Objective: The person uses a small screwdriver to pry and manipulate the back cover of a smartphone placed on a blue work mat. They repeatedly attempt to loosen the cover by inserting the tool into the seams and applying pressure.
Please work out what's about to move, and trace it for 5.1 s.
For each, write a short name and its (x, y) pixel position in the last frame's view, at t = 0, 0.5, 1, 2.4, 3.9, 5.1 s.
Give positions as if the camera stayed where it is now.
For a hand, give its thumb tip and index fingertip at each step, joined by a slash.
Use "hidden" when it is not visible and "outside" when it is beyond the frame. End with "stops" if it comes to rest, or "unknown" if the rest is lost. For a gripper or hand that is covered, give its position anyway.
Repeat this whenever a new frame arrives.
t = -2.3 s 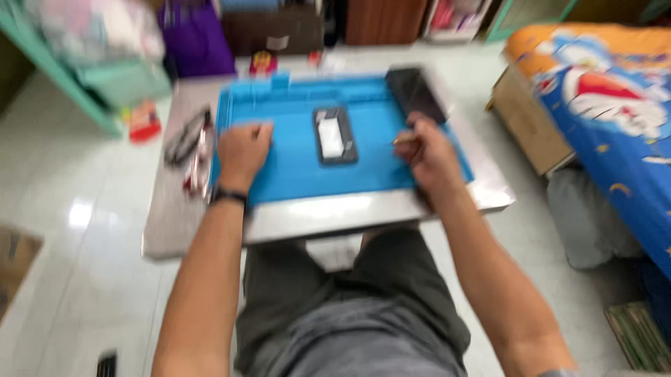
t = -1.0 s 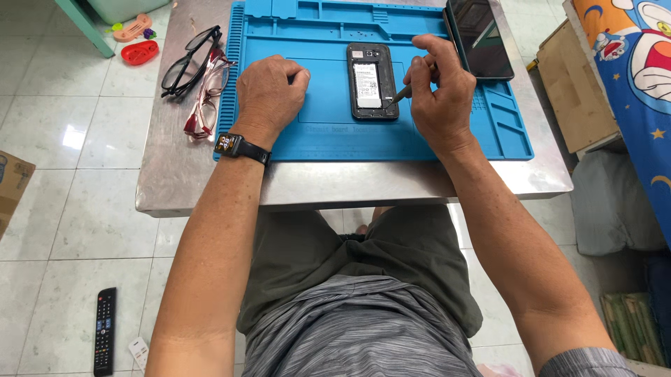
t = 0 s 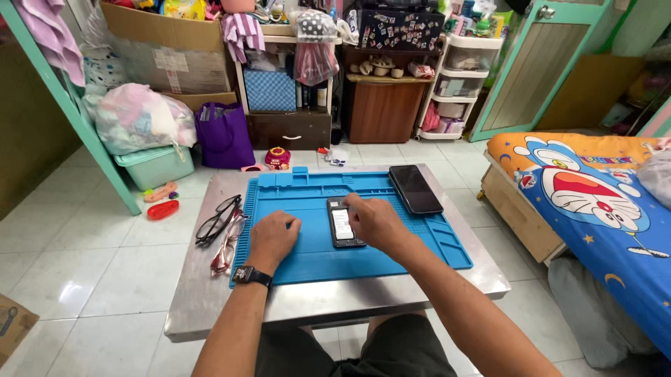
left hand: (297, 220)/(297, 226) (298, 223)/(299, 225) (309, 210)/(296, 211) (307, 209)/(301, 219) (303, 213)/(296, 220) (302, 219)/(300, 225)

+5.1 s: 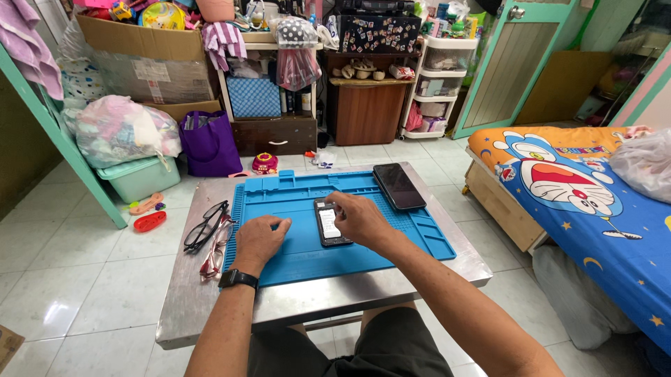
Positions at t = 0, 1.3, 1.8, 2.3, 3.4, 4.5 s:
small gold precision screwdriver: (339, 214) (338, 211) (339, 208) (341, 210) (322, 175) (315, 176)
left hand: (289, 218)/(287, 225) (287, 217)/(281, 222) (286, 216)/(281, 223) (286, 217)/(281, 223) (286, 195)/(288, 196) (285, 199)/(279, 206)
right hand: (340, 213)/(325, 205) (342, 208)/(335, 201) (338, 212)/(327, 198) (334, 207)/(328, 193) (322, 166)/(324, 155) (314, 168)/(314, 163)

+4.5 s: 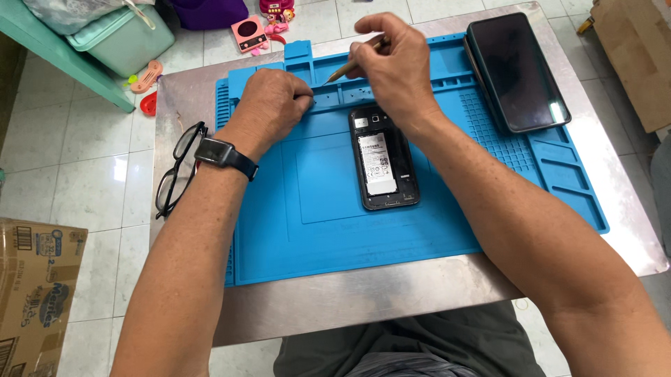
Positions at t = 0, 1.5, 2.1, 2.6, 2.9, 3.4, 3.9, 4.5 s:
small gold precision screwdriver: (354, 63) (485, 131) (445, 140) (461, 126) (445, 99) (448, 159) (426, 183) (384, 163)
left hand: (305, 100)/(296, 115) (294, 147)/(280, 160) (290, 147)/(272, 121) (292, 146)/(283, 124) (287, 151)/(275, 119) (288, 156)/(295, 158) (300, 160)/(302, 164) (299, 160)/(300, 161)
right hand: (352, 45)/(352, 32) (513, 111)/(536, 72) (475, 128)/(454, 121) (476, 115)/(477, 97) (470, 84)/(482, 51) (467, 129)/(459, 103) (436, 155)/(420, 139) (372, 157)/(360, 134)

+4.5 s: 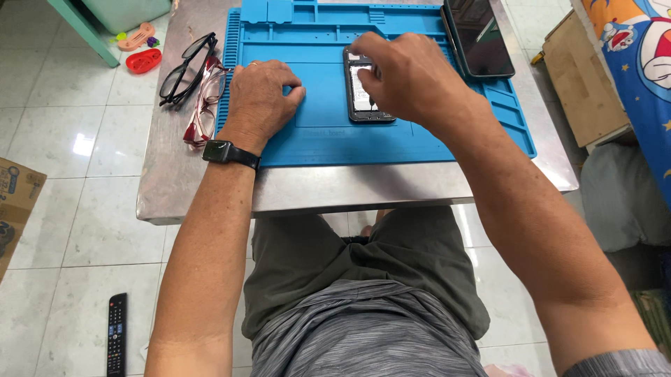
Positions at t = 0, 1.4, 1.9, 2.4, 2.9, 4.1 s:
right hand: (364, 72)/(357, 49) (362, 80)/(364, 54) (369, 79)/(366, 66) (372, 76)/(363, 68) (370, 82)/(356, 63) (371, 82)/(363, 60)

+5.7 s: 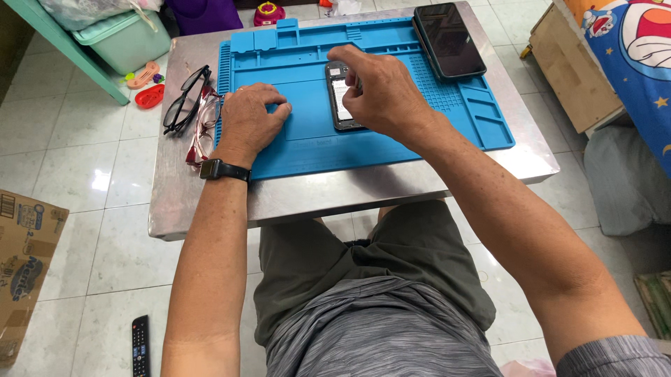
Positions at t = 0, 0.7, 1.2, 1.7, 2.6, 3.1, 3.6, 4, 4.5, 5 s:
small gold precision screwdriver: (356, 85) (362, 84) (364, 83) (363, 83) (364, 85) (364, 83) (364, 82) (359, 52) (309, 21) (309, 26)
left hand: (288, 105)/(286, 106) (289, 105)/(286, 104) (289, 105)/(286, 105) (288, 106)/(286, 105) (290, 105)/(287, 105) (289, 106)/(286, 104) (289, 105)/(287, 106) (290, 106)/(288, 107) (283, 57)/(285, 45) (286, 61)/(294, 61)
right hand: (355, 88)/(329, 57) (357, 87)/(336, 57) (359, 87)/(338, 57) (357, 88)/(337, 58) (358, 90)/(340, 67) (359, 87)/(342, 65) (359, 84)/(341, 62) (353, 53)/(335, 29) (313, 18)/outside (314, 23)/outside

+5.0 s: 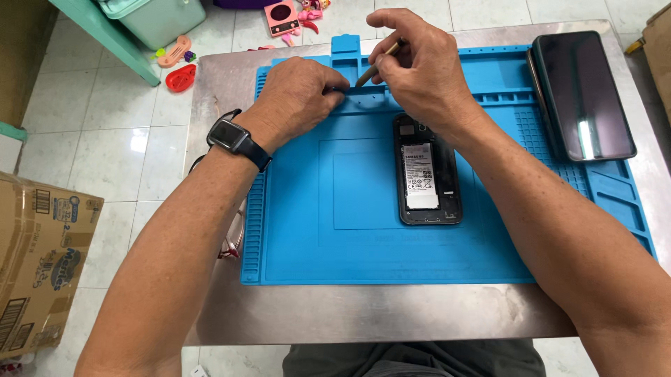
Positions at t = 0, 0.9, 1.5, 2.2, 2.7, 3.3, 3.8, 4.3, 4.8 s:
small gold precision screwdriver: (379, 63) (443, 63) (537, 189) (488, 148) (465, 202) (460, 204) (438, 195) hidden hidden
left hand: (338, 93)/(348, 90) (306, 50)/(318, 52) (362, 186)/(350, 197) (402, 232)/(386, 185) (414, 232)/(388, 189) (413, 232)/(389, 188) (414, 216)/(390, 174) (391, 231)/(387, 188) (378, 194)/(381, 184)
right hand: (385, 57)/(368, 22) (454, 25)/(447, 16) (501, 158)/(481, 170) (491, 128)/(500, 91) (461, 191)/(470, 182) (455, 196)/(459, 188) (449, 185)/(440, 179) (390, 198)/(399, 211) (382, 216)/(404, 216)

